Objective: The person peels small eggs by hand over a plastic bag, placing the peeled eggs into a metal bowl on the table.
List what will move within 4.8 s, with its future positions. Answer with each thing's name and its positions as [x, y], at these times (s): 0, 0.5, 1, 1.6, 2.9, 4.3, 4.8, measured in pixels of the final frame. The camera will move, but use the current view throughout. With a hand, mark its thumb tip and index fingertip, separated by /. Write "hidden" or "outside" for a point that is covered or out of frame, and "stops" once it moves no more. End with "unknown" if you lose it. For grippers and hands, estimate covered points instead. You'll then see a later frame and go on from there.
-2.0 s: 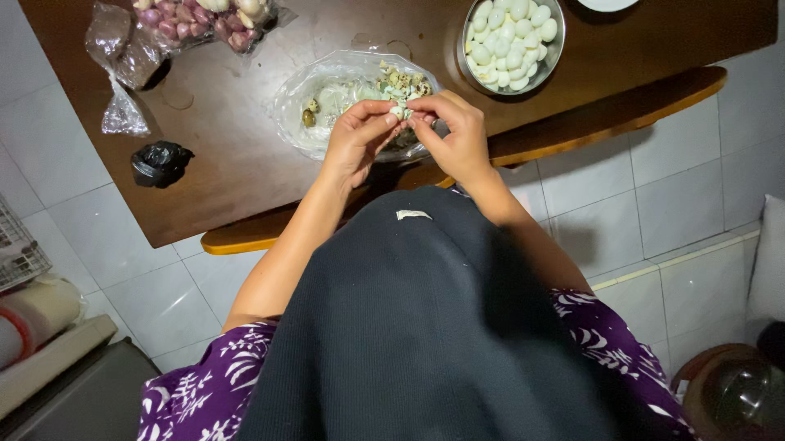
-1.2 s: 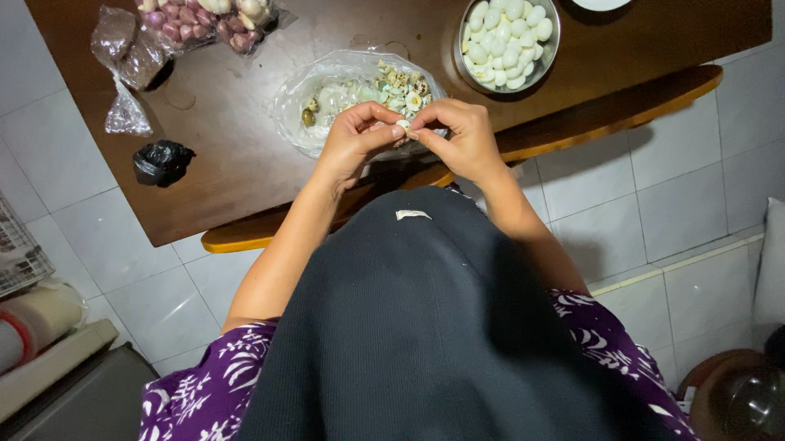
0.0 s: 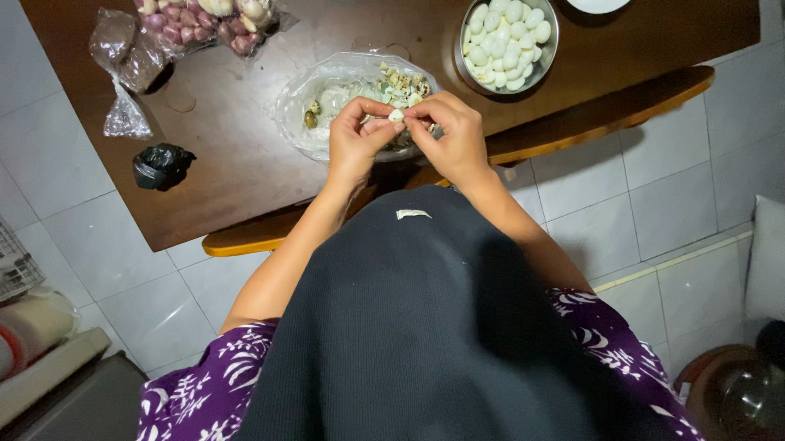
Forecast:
left hand: [397, 125]/[387, 113] [404, 129]/[391, 120] [401, 125]/[396, 111] [390, 111]/[384, 102] [392, 113]/[395, 103] [382, 109]/[382, 100] [385, 111]/[385, 104]
right hand: [410, 119]/[411, 112] [413, 121]/[416, 112] [419, 108]/[425, 103] [411, 114]/[410, 103] [414, 102]/[416, 98] [408, 114]/[414, 97] [405, 112]/[403, 104]

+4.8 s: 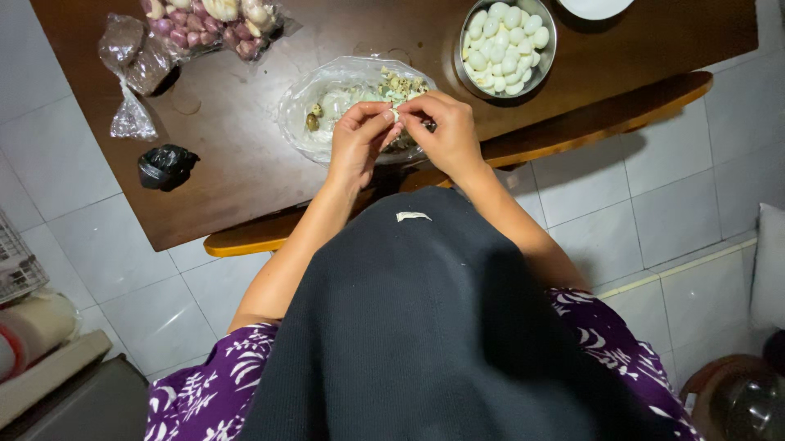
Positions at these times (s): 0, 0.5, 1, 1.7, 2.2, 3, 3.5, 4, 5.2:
brownish quail egg: [313, 123] [313, 123] [313, 123] [313, 123] [313, 123] [313, 123] [313, 123] hidden [394, 91]
greenish quail egg: hidden hidden hidden hidden hidden [369, 128] [369, 128] hidden [419, 95]
left hand: [387, 114]/[386, 108] [393, 117]/[390, 112] [399, 120]/[394, 100] [379, 113]/[383, 104] [404, 115]/[399, 108] [524, 72]/[527, 69] [483, 90]/[487, 88] [336, 105]/[336, 95] [383, 97]/[386, 84]
right hand: [406, 114]/[404, 107] [405, 116]/[411, 113] [409, 114]/[413, 110] [411, 112]/[412, 107] [414, 125]/[418, 88] [553, 77]/[573, 58] [523, 80]/[515, 82] [371, 113]/[374, 103] [419, 105]/[421, 85]

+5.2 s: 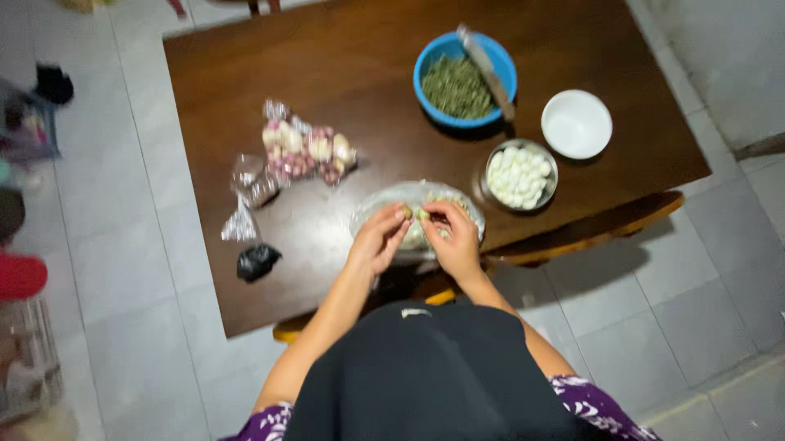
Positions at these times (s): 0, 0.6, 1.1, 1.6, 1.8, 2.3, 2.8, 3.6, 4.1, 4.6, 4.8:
brownish quail egg: [405, 212] [439, 194] [448, 204] [440, 207] [439, 207] [435, 211] [434, 206] [436, 207] [434, 209] [430, 209] [416, 199]
greenish quail egg: [424, 216] [496, 206] [492, 211] [485, 210] [454, 210] [449, 215] [463, 212] [453, 213] [452, 213] [449, 207] [462, 203]
left hand: [398, 215]/[400, 207] [435, 204]/[443, 194] [447, 216]/[456, 200] [440, 217]/[443, 200] [441, 221]/[443, 207] [441, 226]/[442, 205] [437, 217]/[440, 200] [443, 222]/[444, 204] [445, 225]/[445, 204] [431, 217]/[437, 201] [417, 207]/[424, 197]
right hand: [425, 221]/[427, 208] [508, 228]/[519, 216] [509, 231]/[517, 219] [502, 230]/[511, 216] [473, 225]/[473, 209] [468, 228]/[466, 211] [483, 230]/[487, 217] [472, 229]/[470, 209] [476, 226]/[480, 215] [467, 221]/[471, 205] [479, 219]/[487, 206]

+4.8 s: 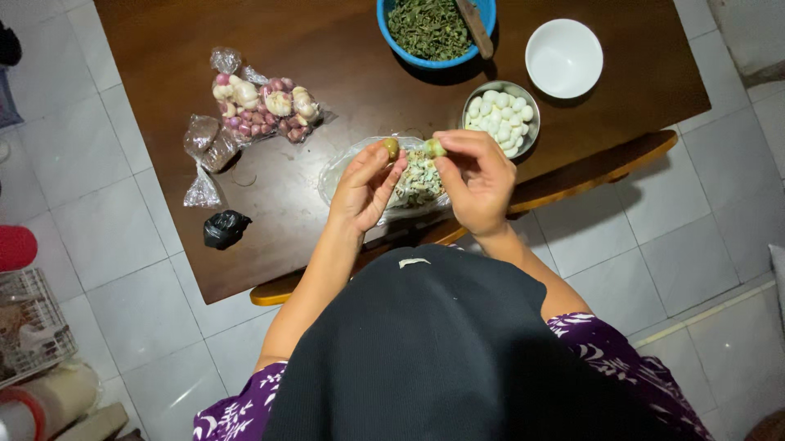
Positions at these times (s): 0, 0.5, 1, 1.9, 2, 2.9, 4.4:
brownish quail egg: [390, 148] [390, 151] [344, 180] [379, 181] [382, 181] [388, 184] [388, 175]
greenish quail egg: [434, 147] [420, 142] [366, 183] hidden hidden hidden hidden
left hand: [382, 155]/[389, 144] [386, 162]/[389, 141] [347, 184]/[345, 173] [382, 184]/[379, 174] [385, 186]/[382, 176] [388, 195]/[386, 182] [392, 184]/[380, 177]
right hand: [440, 159]/[446, 144] [427, 151]/[428, 133] [365, 189]/[364, 181] [390, 180]/[390, 175] [394, 181]/[393, 176] [403, 177]/[404, 175] [398, 177]/[400, 171]

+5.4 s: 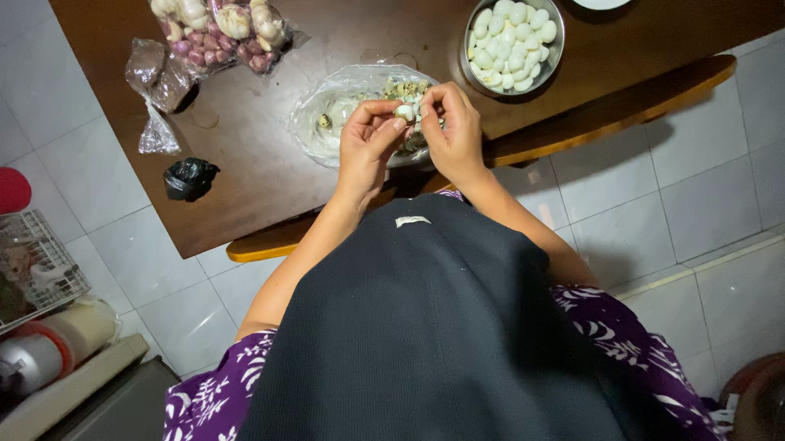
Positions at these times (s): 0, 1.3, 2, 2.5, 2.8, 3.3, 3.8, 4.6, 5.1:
right hand: [425, 106]/[427, 104] [414, 111]/[411, 99] [416, 115]/[417, 109] [413, 117]/[412, 113] [415, 118]/[413, 115] [424, 112]/[423, 111] [413, 116]/[411, 105] [420, 117]/[418, 112] [417, 115]/[416, 110]

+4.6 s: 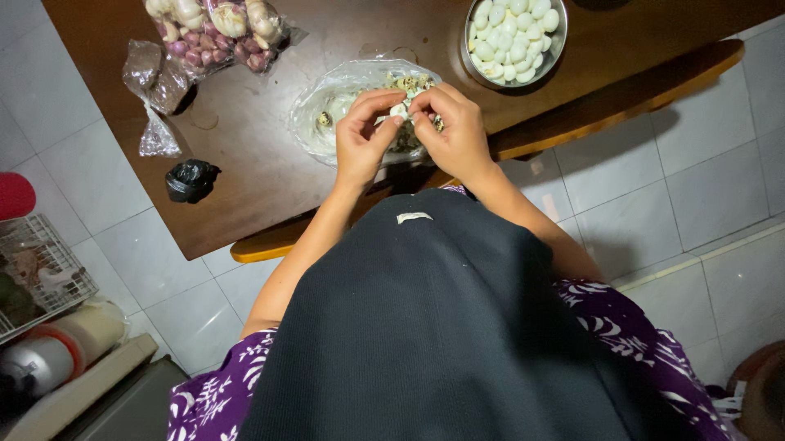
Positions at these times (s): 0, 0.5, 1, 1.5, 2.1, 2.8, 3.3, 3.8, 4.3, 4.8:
brownish quail egg: [399, 111] [396, 112] [393, 111] [402, 109] [405, 106] [408, 112] [408, 113] [402, 105] [388, 107] [465, 85]
left hand: [399, 121]/[400, 100] [395, 118]/[394, 99] [398, 121]/[391, 99] [401, 122]/[395, 97] [402, 117]/[401, 99] [409, 117]/[406, 104] [407, 122]/[406, 107] [403, 115]/[400, 98] [388, 108]/[383, 98] [461, 92]/[456, 85]
right hand: [417, 115]/[416, 110] [415, 112]/[414, 107] [411, 121]/[411, 106] [411, 116]/[411, 99] [415, 109]/[422, 95] [420, 105]/[423, 99] [425, 103]/[423, 101] [421, 103]/[418, 107] [435, 102]/[432, 100] [478, 100]/[481, 79]

